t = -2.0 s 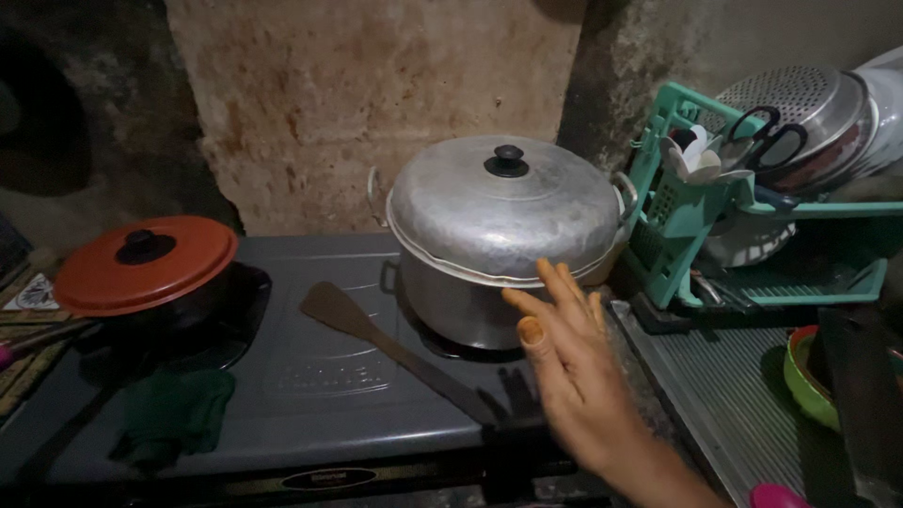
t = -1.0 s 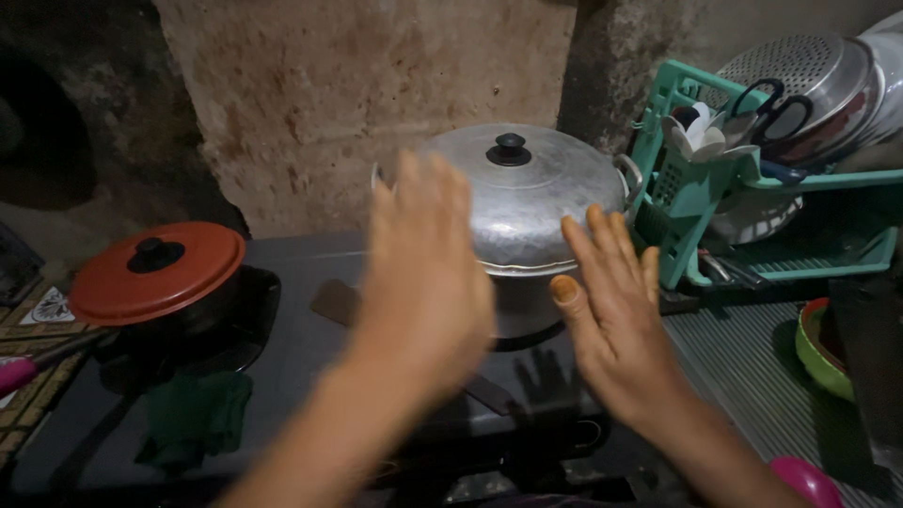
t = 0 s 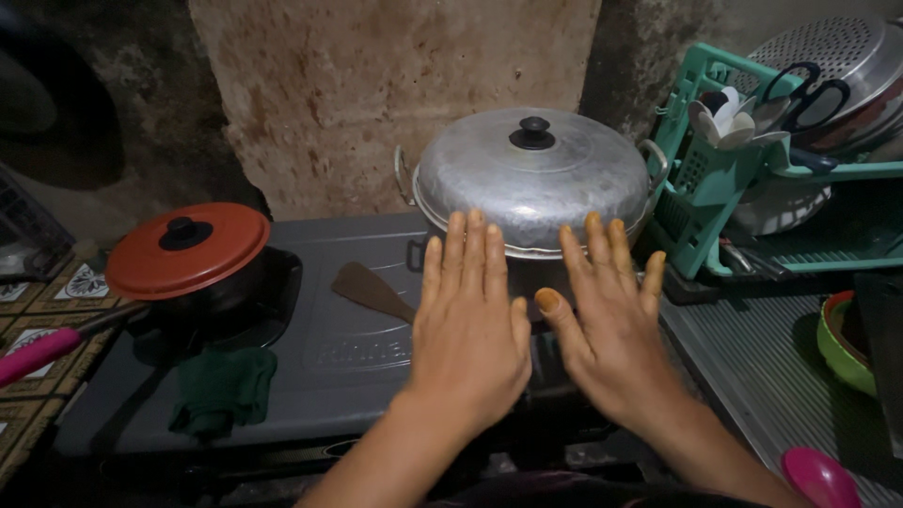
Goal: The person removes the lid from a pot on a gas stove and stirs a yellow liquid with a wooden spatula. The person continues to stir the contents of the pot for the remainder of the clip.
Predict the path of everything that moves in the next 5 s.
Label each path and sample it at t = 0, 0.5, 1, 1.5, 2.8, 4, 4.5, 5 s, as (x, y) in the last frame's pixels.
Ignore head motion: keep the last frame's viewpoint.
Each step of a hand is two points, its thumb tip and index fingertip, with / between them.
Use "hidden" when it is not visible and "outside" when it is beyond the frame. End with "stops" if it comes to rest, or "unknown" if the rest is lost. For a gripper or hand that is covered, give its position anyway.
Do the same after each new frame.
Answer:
domed aluminum pot lid with black knob: (532, 175) (532, 175) (532, 175) (532, 175) (532, 175) (522, 155) (492, 145) (362, 131)
left hand: (521, 299)/(487, 224) (530, 267)/(497, 189) (532, 256)/(500, 181) (511, 246)/(483, 172) (488, 154)/(487, 154) (462, 119)/(453, 112) (455, 99)/(439, 78) (327, 94)/(309, 66)
right hand: (547, 296)/(570, 229) (551, 265)/(578, 197) (547, 255)/(573, 190) (527, 245)/(555, 180) (530, 137)/(540, 102) (513, 108)/(517, 91) (481, 93)/(482, 73) (334, 72)/(329, 50)

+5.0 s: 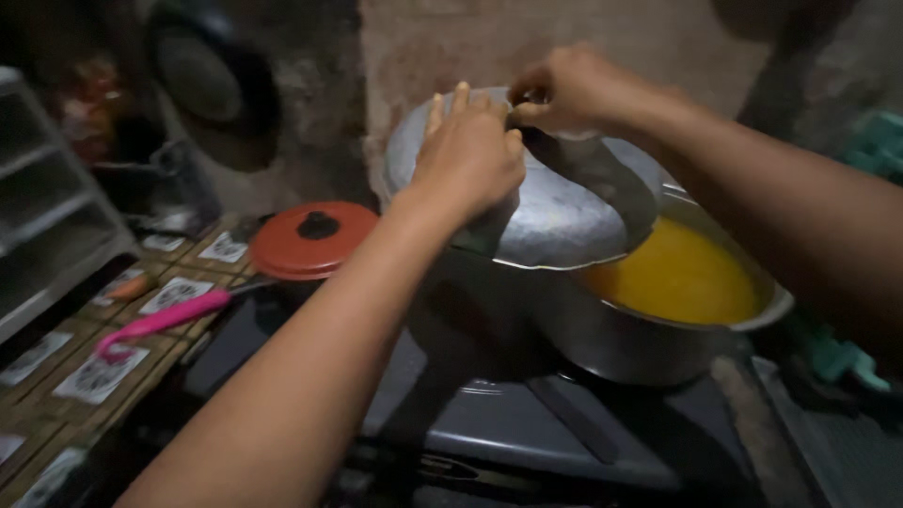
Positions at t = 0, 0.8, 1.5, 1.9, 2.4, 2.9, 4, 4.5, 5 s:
domed aluminum pot lid with black knob: (525, 174) (343, 223) (330, 251) (343, 255) (347, 259) (345, 260) (347, 256) (358, 257) (358, 257)
dark wooden spatula: (547, 394) (547, 394) (547, 394) (547, 394) (481, 348) (426, 311) (566, 362) (730, 283) (797, 312)
left hand: (514, 137)/(498, 109) (325, 202)/(309, 170) (334, 243)/(327, 207) (338, 249)/(333, 213) (363, 250)/(350, 216) (381, 270)/(386, 239) (445, 232)/(430, 210) (617, 284)/(620, 247) (605, 279)/(595, 237)
right hand: (517, 116)/(514, 95) (327, 177)/(319, 158) (335, 213)/(325, 201) (346, 221)/(336, 206) (356, 229)/(349, 219) (470, 355)/(463, 326) (653, 444)/(645, 397) (851, 328)/(779, 295) outside/(836, 289)

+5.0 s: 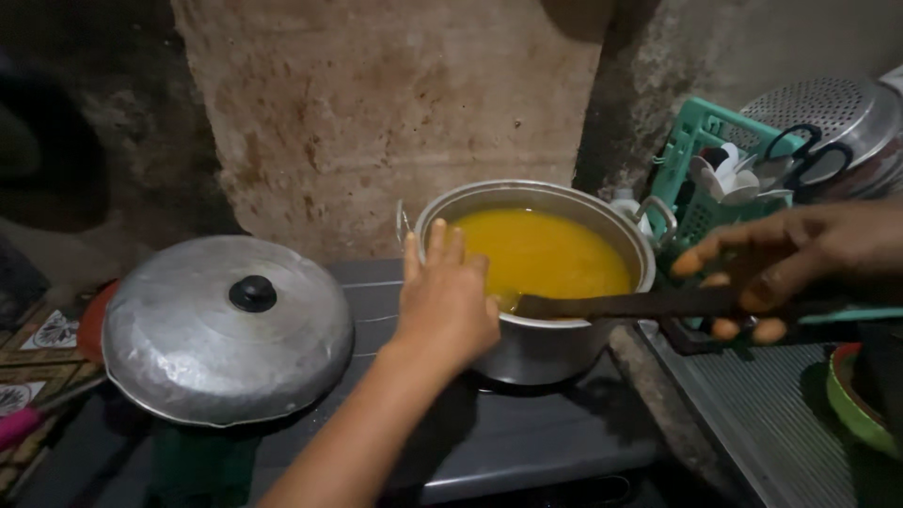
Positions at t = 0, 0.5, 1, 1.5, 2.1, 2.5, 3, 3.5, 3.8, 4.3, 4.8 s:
dark wooden spatula: (660, 303) (605, 264) (602, 262) (619, 261) (576, 279) (564, 289) (583, 277) (635, 263) (636, 264) (588, 261) (545, 271)
left hand: (494, 302)/(477, 259) (458, 307)/(437, 261) (446, 311)/(417, 250) (436, 325)/(400, 264) (439, 401)/(387, 343) (430, 403)/(393, 362) (424, 401)/(390, 360) stops
right hand: (739, 293)/(686, 267) (589, 266)/(586, 261) (599, 261)/(598, 251) (617, 258)/(620, 250) (563, 271)/(572, 273) (560, 278)/(560, 278) (584, 271)/(587, 266) (633, 256)/(634, 255) (627, 258)/(630, 254) (585, 256)/(585, 252) (542, 263)/(546, 266)

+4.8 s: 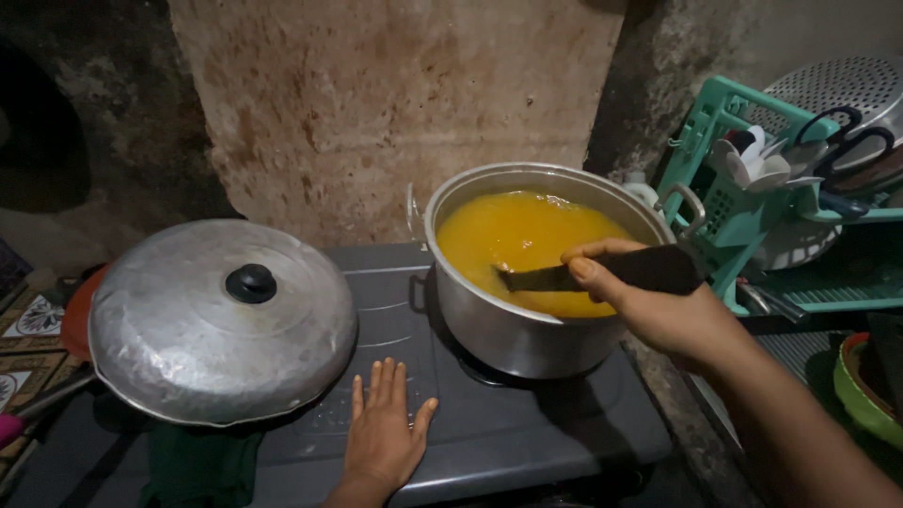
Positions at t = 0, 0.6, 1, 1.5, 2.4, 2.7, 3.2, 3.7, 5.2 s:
dark wooden spatula: (581, 275) (616, 273) (658, 265) (673, 265) (586, 278) (579, 277) (623, 261) (682, 255) (597, 287)
right hand: (571, 262)/(571, 264) (609, 259)/(609, 260) (654, 254)/(651, 255) (657, 257)/(655, 251) (575, 267)/(573, 266) (576, 266)/(574, 264) (618, 255)/(619, 248) (673, 245)/(669, 242) (585, 272)/(583, 276)

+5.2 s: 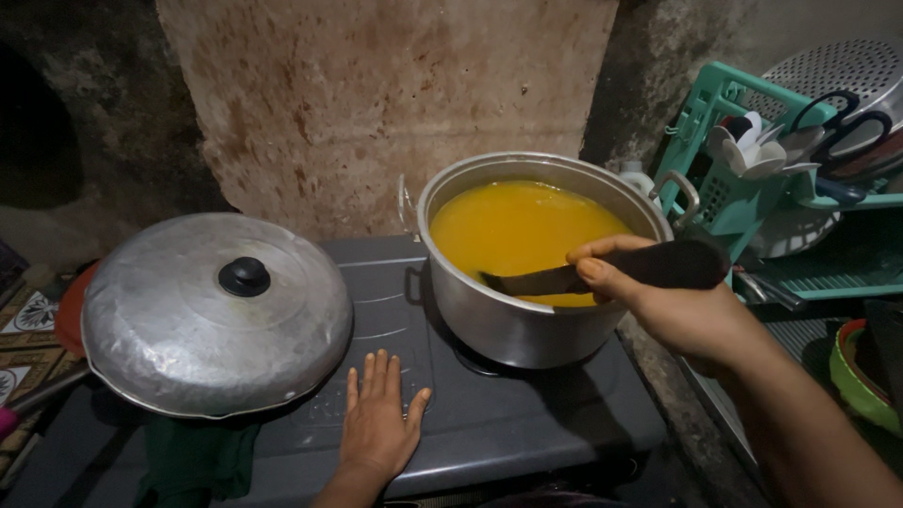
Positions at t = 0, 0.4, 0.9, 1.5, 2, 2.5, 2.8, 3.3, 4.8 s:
dark wooden spatula: (590, 275) (623, 272) (680, 258) (661, 238) (597, 225) (576, 252) (592, 264) (647, 255) (639, 264)
right hand: (578, 260)/(577, 264) (618, 256)/(618, 262) (676, 244)/(676, 246) (649, 228)/(650, 223) (590, 217)/(590, 213) (569, 243)/(566, 244) (591, 251)/(586, 251) (649, 245)/(643, 244) (629, 246)/(629, 255)

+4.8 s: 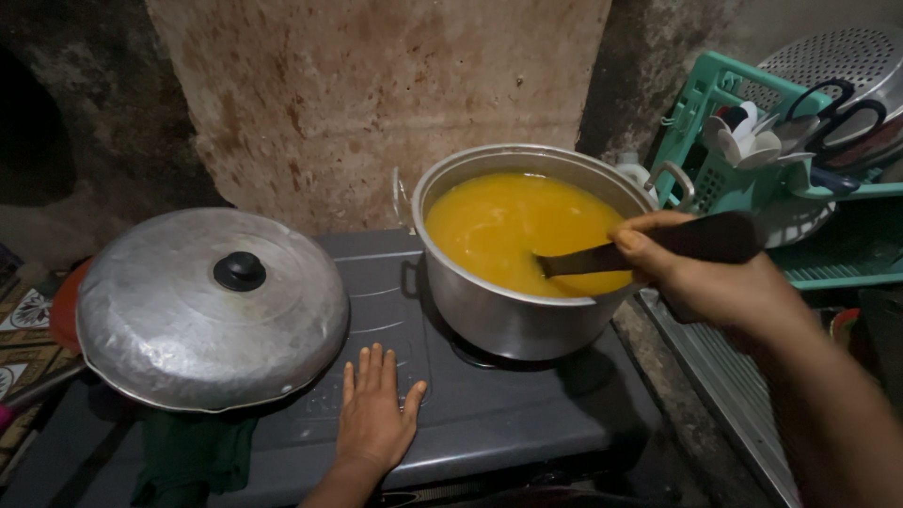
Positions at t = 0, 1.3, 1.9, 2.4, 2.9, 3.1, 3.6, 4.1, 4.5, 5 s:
dark wooden spatula: (629, 254) (661, 247) (675, 242) (626, 245) (568, 253) (559, 254) (576, 238) (628, 229) (647, 230) (596, 227)
right hand: (619, 236)/(620, 245) (663, 230)/(658, 232) (667, 230)/(668, 229) (622, 237)/(616, 238) (561, 242)/(556, 240) (557, 243)/(554, 240) (572, 233)/(573, 224) (624, 224)/(625, 216) (643, 219)/(642, 213) (589, 221)/(589, 216)

